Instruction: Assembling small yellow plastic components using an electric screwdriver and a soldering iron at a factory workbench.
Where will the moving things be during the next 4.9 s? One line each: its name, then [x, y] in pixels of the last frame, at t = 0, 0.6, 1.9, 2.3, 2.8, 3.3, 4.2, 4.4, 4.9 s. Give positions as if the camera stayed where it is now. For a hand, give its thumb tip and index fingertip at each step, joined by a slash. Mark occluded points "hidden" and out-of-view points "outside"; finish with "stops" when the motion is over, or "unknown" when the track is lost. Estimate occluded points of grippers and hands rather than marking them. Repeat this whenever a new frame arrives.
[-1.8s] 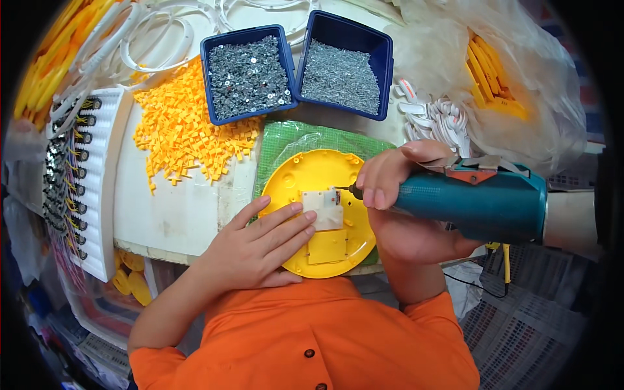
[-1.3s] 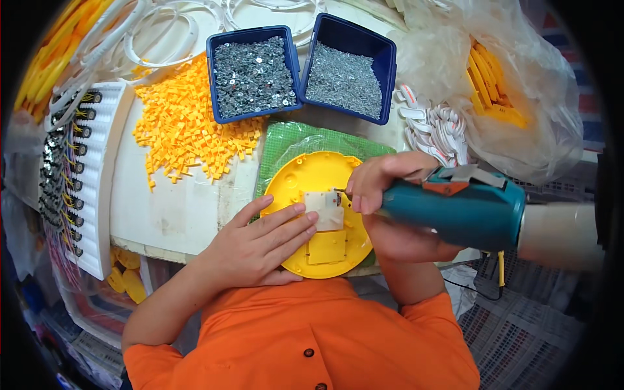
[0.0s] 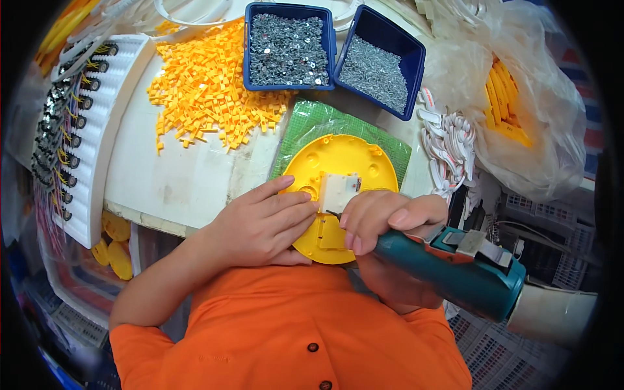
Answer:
teal electric screwdriver: [449, 268] [523, 196] [524, 152] [524, 152] [524, 152] [524, 152] [524, 152] [524, 152] [496, 173]
round yellow plastic base with white gearbox: [338, 198] [336, 195] [340, 179] [337, 185] [338, 180] stops
small speaker with wires and green circuit board: hidden hidden [74, 185] [141, 153] [307, 224] [313, 191] [306, 177] stops
left hand: [308, 258]/[309, 216] [299, 259]/[304, 216] [59, 137]/[52, 131] [89, 148]/[79, 137] [307, 212]/[326, 182] [296, 186]/[316, 164] [288, 68]/[289, 57] [290, 67]/[286, 56] [321, 195]/[323, 183]
right hand: [409, 237]/[399, 220] [525, 236]/[488, 129] [397, 219]/[401, 209] [317, 247]/[320, 220] [314, 239]/[287, 231] [317, 211]/[321, 200] [347, 201]/[355, 186] [498, 170]/[517, 120] [533, 191]/[451, 107]

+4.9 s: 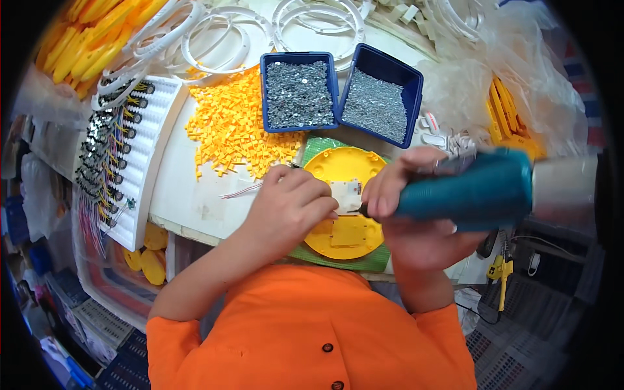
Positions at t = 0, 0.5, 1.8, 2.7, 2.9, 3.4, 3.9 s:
teal electric screwdriver: [463, 195] [455, 214] [410, 199] [454, 221] [456, 219] [449, 230] [431, 240]
left hand: [328, 217]/[329, 206] [330, 222]/[330, 209] [322, 208]/[311, 196] [299, 102]/[296, 95] [300, 105]/[297, 100] [318, 209]/[325, 203] [322, 226]/[325, 203]
right hand: [499, 209]/[413, 144] [499, 237]/[400, 164] [451, 237]/[361, 155] [490, 252]/[407, 172] [489, 251]/[405, 167] [488, 251]/[390, 165] [480, 265]/[388, 187]

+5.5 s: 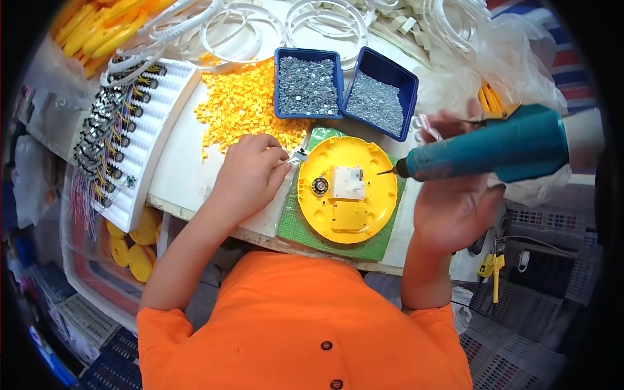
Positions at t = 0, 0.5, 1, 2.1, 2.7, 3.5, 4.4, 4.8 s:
teal electric screwdriver: [492, 151] [492, 113] stops
yellow soldering iron: [494, 266] [494, 266] [494, 266] [495, 263] [475, 272] [392, 265] [377, 258] [373, 258]
left hand: [287, 171]/[283, 159] [231, 188]/[247, 176] [267, 165]/[277, 157] [145, 137]/[140, 121] [261, 191]/[270, 183] [280, 197]/[280, 190] [318, 213]/[317, 211] [319, 214]/[317, 213]

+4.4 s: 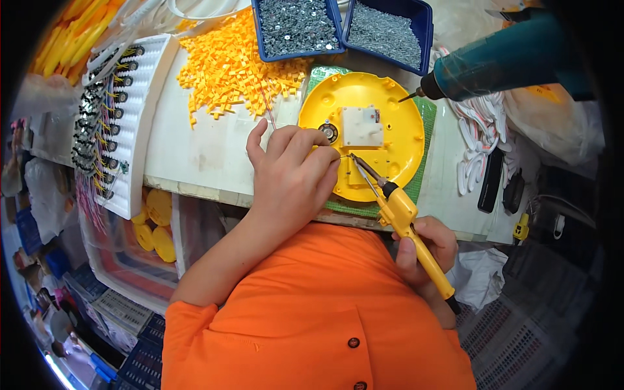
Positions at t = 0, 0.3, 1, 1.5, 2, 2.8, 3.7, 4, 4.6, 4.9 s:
yellow soldering iron: [404, 216] [401, 217] [393, 217] [418, 214] [439, 213] [434, 233] [426, 239] [426, 238] [429, 238] [434, 240]
left hand: [331, 162]/[330, 161] [333, 165]/[330, 163] [332, 164]/[330, 165] [332, 164]/[329, 165] [275, 129]/[281, 122] [201, 143]/[201, 135] [365, 179]/[369, 175] stops
right hand: [398, 243]/[417, 223] [398, 244]/[418, 219] [394, 246]/[410, 224] [418, 247]/[441, 222] [439, 246]/[462, 216] [426, 256]/[446, 233] [411, 261]/[431, 244] [412, 259]/[430, 244] [414, 258]/[435, 244] [421, 263]/[445, 244]

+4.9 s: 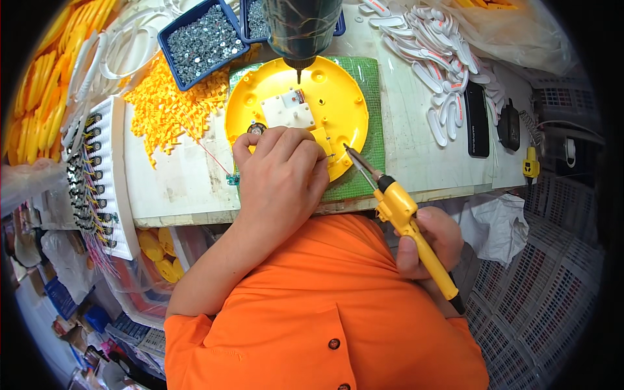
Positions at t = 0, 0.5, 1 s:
yellow soldering iron: [401, 212] [442, 157] [394, 98]
left hand: [317, 163]/[314, 158] [316, 164]/[313, 158] [198, 163]/[210, 148]
right hand: [404, 237]/[424, 211] [439, 208]/[451, 149] [367, 136]/[383, 97]

